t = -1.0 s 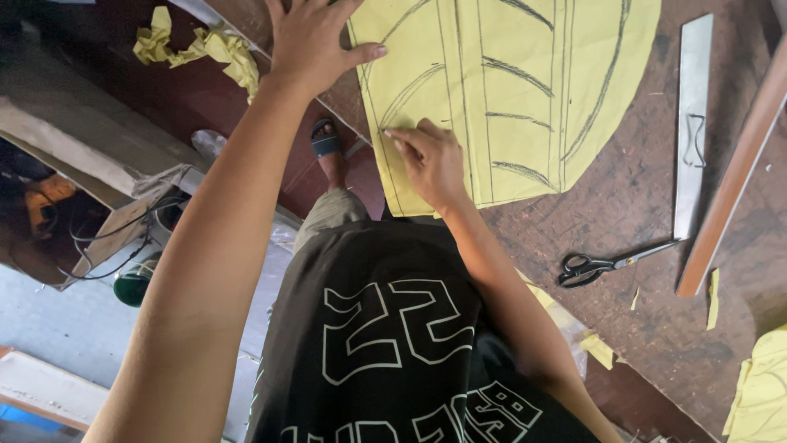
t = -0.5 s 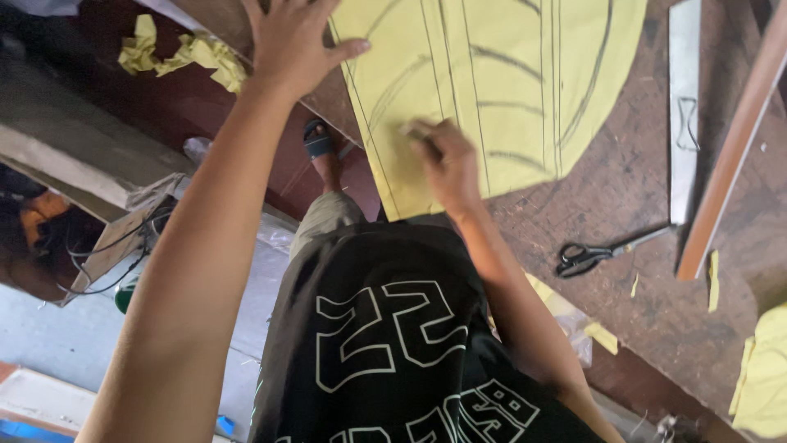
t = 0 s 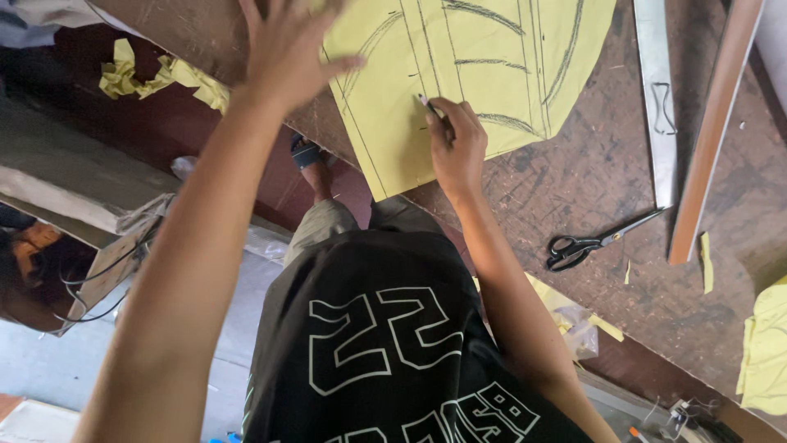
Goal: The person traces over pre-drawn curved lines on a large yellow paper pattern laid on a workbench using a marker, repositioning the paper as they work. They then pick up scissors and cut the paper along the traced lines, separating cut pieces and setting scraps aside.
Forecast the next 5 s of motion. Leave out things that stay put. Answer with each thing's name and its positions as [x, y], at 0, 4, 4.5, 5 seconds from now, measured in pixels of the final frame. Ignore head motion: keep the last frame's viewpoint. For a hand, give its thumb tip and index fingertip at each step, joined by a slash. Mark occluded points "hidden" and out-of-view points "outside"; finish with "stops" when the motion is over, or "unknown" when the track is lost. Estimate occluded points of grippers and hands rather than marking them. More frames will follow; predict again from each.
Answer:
short black marking crayon: [428, 106] [472, 137] [453, 125] [409, 188]
left hand: [365, 75]/outside [400, 111]/[408, 34] [397, 158]/[437, 87] [392, 159]/[438, 87]
right hand: [432, 115]/[435, 102] [477, 141]/[476, 134] [454, 133]/[456, 123] [413, 192]/[411, 188]

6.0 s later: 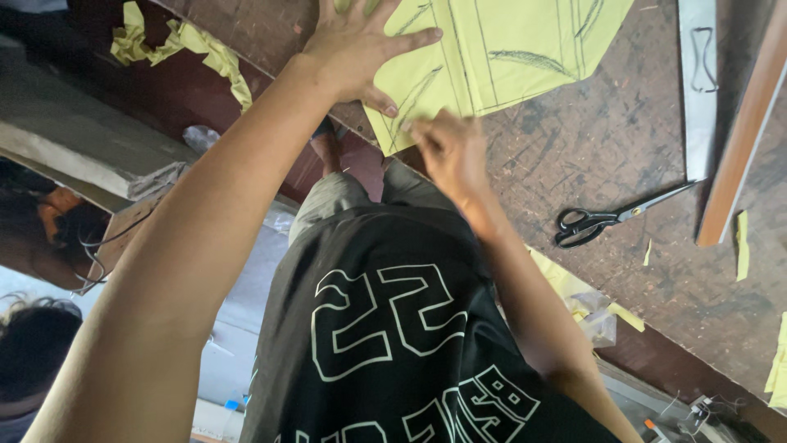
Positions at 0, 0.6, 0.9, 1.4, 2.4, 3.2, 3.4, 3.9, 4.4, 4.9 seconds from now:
large yellow paper pattern with drawn curves: [492, 47] [492, 47] [492, 47] [492, 47] [492, 47] [492, 47] [492, 47] [492, 47] [492, 47] outside
short black marking crayon: [411, 128] [416, 130] [448, 80] [402, 148] [523, 52] [543, 78] [548, 84] [538, 83] [588, 98] [592, 93]
left hand: [385, 119]/[438, 33] [384, 117]/[436, 34] [380, 123]/[437, 34] [381, 124]/[438, 32] [96, 178]/[37, 162] outside outside [273, 167]/[261, 141] [314, 56]/[297, 8] [449, 156]/[441, 105]
right hand: [414, 132]/[414, 126] [422, 126]/[421, 118] [450, 86]/[451, 75] [407, 152]/[405, 147] [514, 52]/[515, 14] [535, 29]/[528, 50] [548, 27]/[540, 53] [510, 82]/[528, 44] [572, 101]/[612, 58] [570, 89]/[597, 44]

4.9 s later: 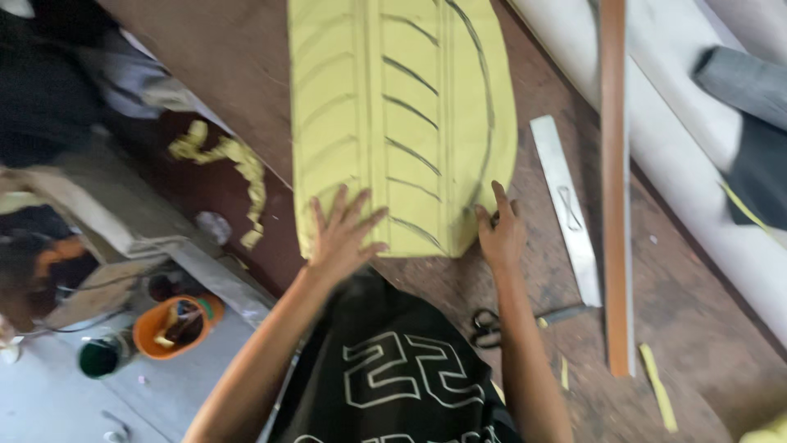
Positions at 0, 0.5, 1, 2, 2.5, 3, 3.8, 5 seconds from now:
large yellow paper pattern with drawn curves: [400, 111] [413, 104] [416, 110] [418, 112] [422, 117] [409, 123] [393, 139] [411, 173]
short black marking crayon: [494, 218] [472, 223] [509, 196] [516, 190] [533, 191] hidden hidden [499, 237]
left hand: [386, 245]/[384, 207] [403, 158]/[392, 121] [406, 167]/[396, 126] [414, 174]/[405, 126] [414, 183]/[405, 143] [325, 177]/[283, 158] [301, 212]/[269, 187] [383, 250]/[378, 186]
right hand: [478, 212]/[495, 186] [456, 224]/[476, 199] [489, 195]/[514, 174] [495, 189]/[515, 180] [505, 183]/[534, 182] [477, 179]/[513, 151] [429, 194]/[453, 160] [479, 236]/[494, 203]

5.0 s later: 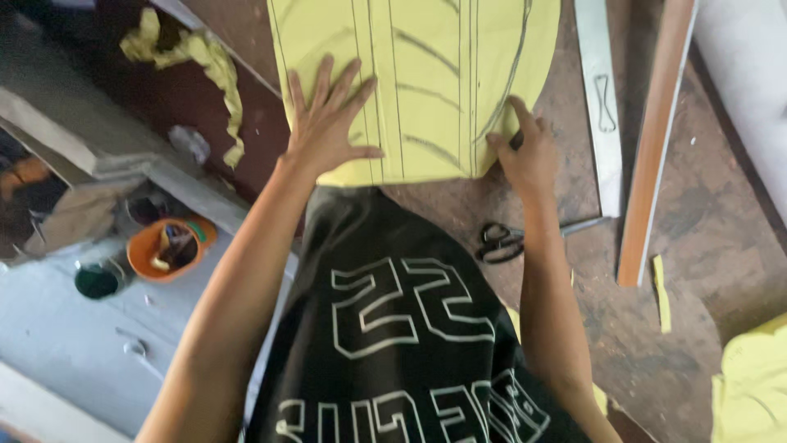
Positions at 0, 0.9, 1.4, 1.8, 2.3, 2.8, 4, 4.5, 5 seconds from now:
large yellow paper pattern with drawn curves: [412, 62] outside outside outside stops
short black marking crayon: [515, 140] [524, 162] [485, 174] [463, 171] [482, 94] [499, 8] [546, 40] [531, 145] [519, 229]
left hand: [380, 159]/[372, 79] [305, 86]/[282, 47] [404, 95]/[397, 14] [373, 99]/[355, 31] [449, 77]/[464, 1] [450, 85]/outside [448, 84]/outside [374, 134]/[373, 78] [418, 136]/[424, 116]
right hand: [491, 140]/[512, 99] [506, 159]/[538, 134] [465, 171]/[490, 156] [444, 178]/[447, 170] [470, 99]/[473, 88] [494, 21]/[494, 13] [533, 49]/[536, 49] [522, 226]/[526, 212] [527, 273]/[551, 266]

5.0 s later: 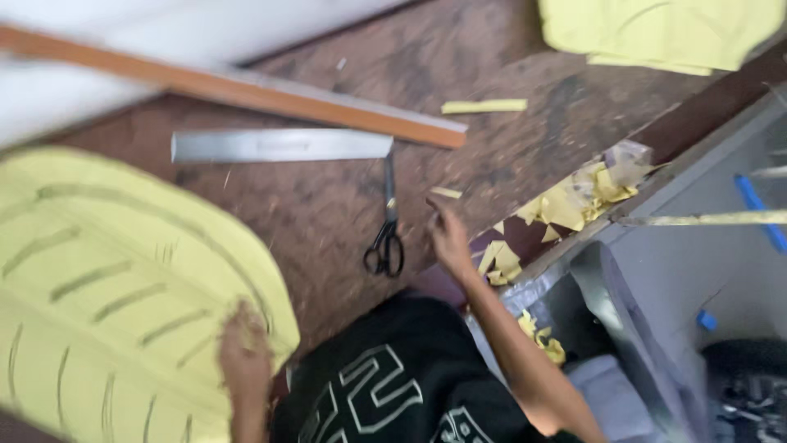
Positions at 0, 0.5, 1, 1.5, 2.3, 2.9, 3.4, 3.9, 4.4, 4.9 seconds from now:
large yellow paper pattern with drawn curves: [123, 302] [123, 302] [123, 302] [123, 302] [123, 302] [133, 297] [171, 283] [215, 299] [194, 295] [194, 295]
short black marking crayon: [375, 238] [444, 255] [497, 179] [510, 137] [531, 68] stops
black-handled scissors: [390, 221] [390, 221] [359, 188] [487, 226] [460, 226] [361, 256] [341, 287] [397, 313] [368, 324] [355, 328]
left hand: [259, 320]/[247, 305] [379, 230]/[361, 201] [364, 200]/[344, 185] [444, 185]/[430, 188] [404, 234]/[412, 219] [205, 327]/[168, 317] [194, 307]/[159, 296] [185, 316]/[154, 304] [187, 315]/[156, 306] [187, 315]/[161, 309]
right hand: [428, 227]/[429, 202] [436, 265]/[435, 256] [482, 182]/[485, 184] [518, 98]/[505, 86] [503, 199]/[482, 220] [393, 270]/[385, 275] [368, 310]/[361, 301] [431, 328]/[426, 328] [397, 347]/[393, 343] [382, 354]/[374, 345]

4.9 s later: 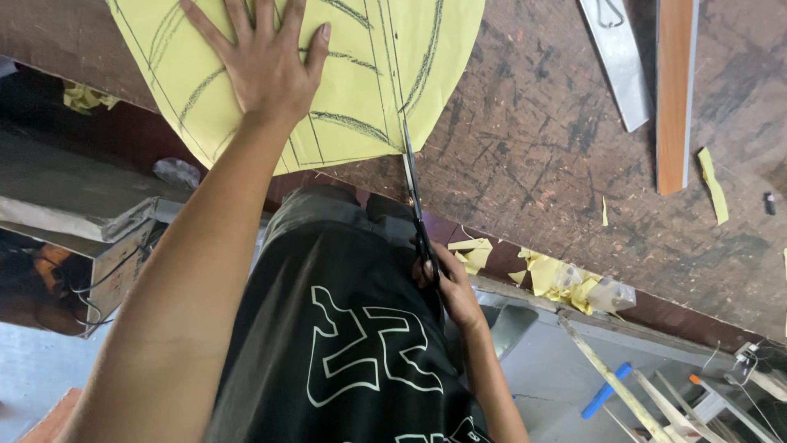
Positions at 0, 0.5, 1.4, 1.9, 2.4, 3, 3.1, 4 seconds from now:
black-handled scissors: [417, 215] [416, 206] [408, 155] [405, 124] [398, 94] [391, 50] [389, 44] outside
left hand: [321, 27]/outside [323, 27]/outside [328, 30]/outside [327, 30]/outside [324, 34]/outside [331, 48]/outside [331, 50]/outside [335, 65]/[307, 1]
right hand: [424, 263]/[413, 243] [420, 248]/[412, 232] [413, 205]/[406, 195] [409, 176]/[401, 175] [405, 147]/[396, 134] [395, 107]/[389, 100] [394, 96]/[386, 89] [379, 3]/[369, 6]

